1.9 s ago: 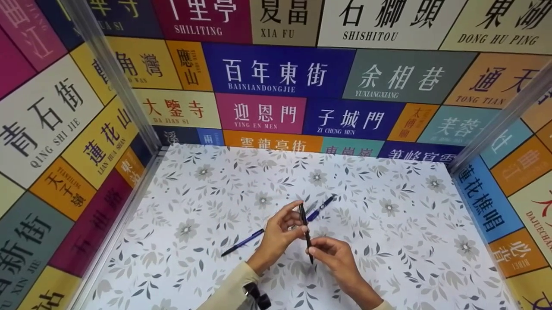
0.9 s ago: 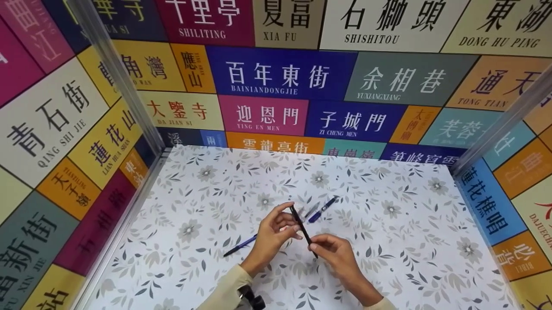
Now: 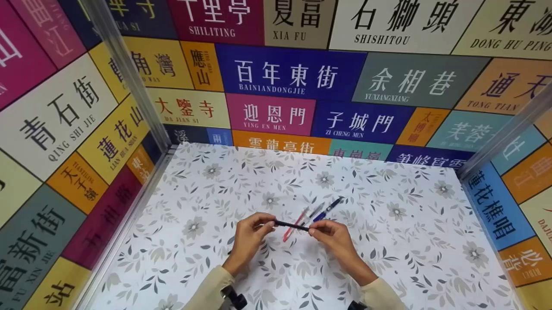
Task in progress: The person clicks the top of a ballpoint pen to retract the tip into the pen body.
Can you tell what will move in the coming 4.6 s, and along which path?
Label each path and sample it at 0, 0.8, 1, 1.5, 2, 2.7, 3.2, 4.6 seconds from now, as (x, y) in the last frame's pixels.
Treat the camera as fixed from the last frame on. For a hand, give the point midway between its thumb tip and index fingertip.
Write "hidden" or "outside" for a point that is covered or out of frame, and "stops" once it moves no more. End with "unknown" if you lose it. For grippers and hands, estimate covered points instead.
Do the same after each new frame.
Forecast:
black pen: (292, 226) (277, 232) (277, 231) (266, 229) (259, 226) stops
left hand: (281, 216) (264, 229) (261, 230) (252, 226) (245, 225) (239, 226) (239, 229) (252, 224)
right hand: (315, 226) (297, 229) (294, 228) (287, 224) (280, 220) (273, 218) (272, 218) (286, 212)

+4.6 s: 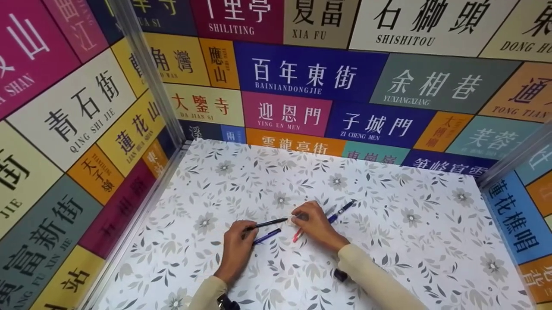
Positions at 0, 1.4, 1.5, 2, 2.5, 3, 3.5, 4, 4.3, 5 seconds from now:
red pen: (298, 232) (298, 232) (298, 232) (309, 224) (311, 222) (310, 222) (311, 221) (311, 227) (312, 231) (312, 240)
left hand: (263, 222) (295, 225) (297, 226) (303, 228) (303, 231) (301, 231) (299, 226) (297, 225) (296, 224) (300, 222)
right hand: (297, 213) (320, 210) (320, 209) (323, 209) (323, 209) (321, 209) (321, 210) (323, 214) (326, 219) (333, 233)

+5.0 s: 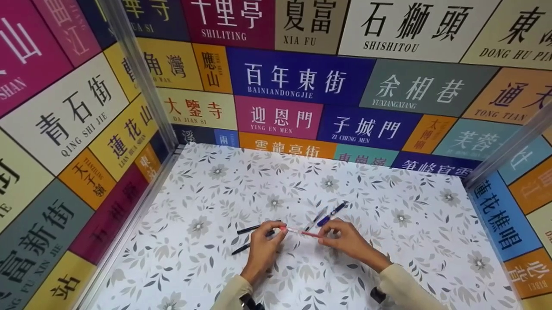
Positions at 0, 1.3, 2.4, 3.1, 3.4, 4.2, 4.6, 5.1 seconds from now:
red pen: (302, 232) (307, 237) (316, 241) stops
left hand: (293, 223) (308, 217) (326, 219) (325, 220) (324, 221) (325, 221) (321, 218) (315, 223)
right hand: (325, 233) (323, 252) (319, 259) (318, 258) (319, 259) (320, 259) (323, 256) (329, 254)

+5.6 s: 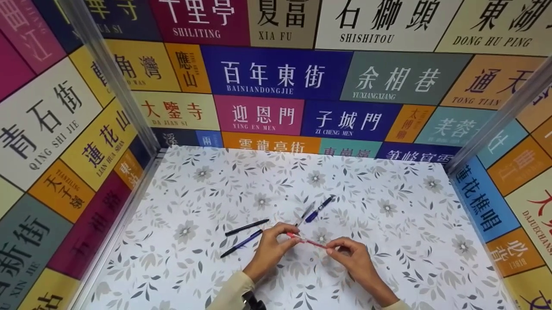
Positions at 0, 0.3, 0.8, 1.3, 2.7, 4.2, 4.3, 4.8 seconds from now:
red pen: (308, 242) (311, 246) (318, 251) (325, 250) (346, 247) (350, 246) (350, 246) (344, 248)
left hand: (305, 231) (310, 239) (316, 249) (323, 250) (339, 247) (339, 242) (336, 241) (325, 236)
right hand: (332, 243) (337, 243) (342, 241) (347, 239) (366, 235) (368, 231) (367, 231) (362, 225)

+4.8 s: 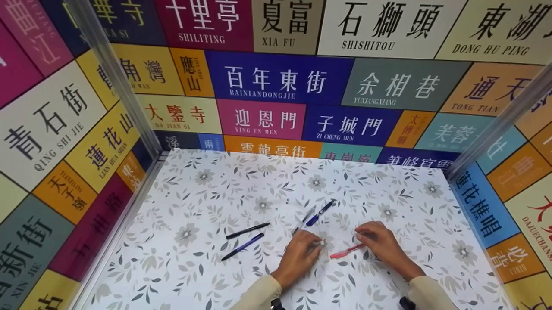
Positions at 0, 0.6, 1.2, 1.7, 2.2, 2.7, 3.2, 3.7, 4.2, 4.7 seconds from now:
left hand: (326, 240) (314, 232) (306, 229) (302, 227) (302, 227) (303, 227) (302, 227) (301, 226) (299, 224) (299, 221)
right hand: (362, 230) (351, 224) (343, 220) (339, 217) (336, 213) (331, 210) (325, 207) (322, 205) stops

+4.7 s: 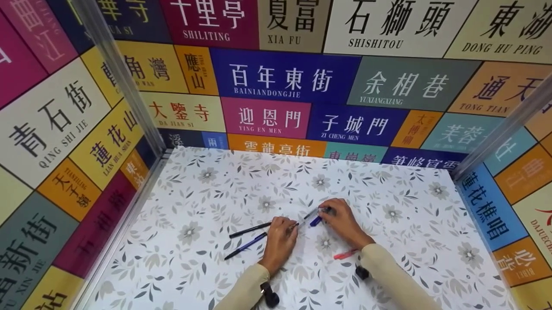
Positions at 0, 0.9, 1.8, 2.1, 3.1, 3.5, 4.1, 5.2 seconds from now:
clear gray pen: (307, 217) (312, 221) (318, 232) (319, 233) (323, 243) (323, 246) (321, 251) (324, 254)
left hand: (302, 221) (304, 223) (310, 233) (311, 231) (317, 224) (320, 222) (329, 222) (335, 227)
right hand: (324, 207) (330, 211) (343, 224) (346, 231) (341, 250) (336, 254) (327, 262) (326, 268)

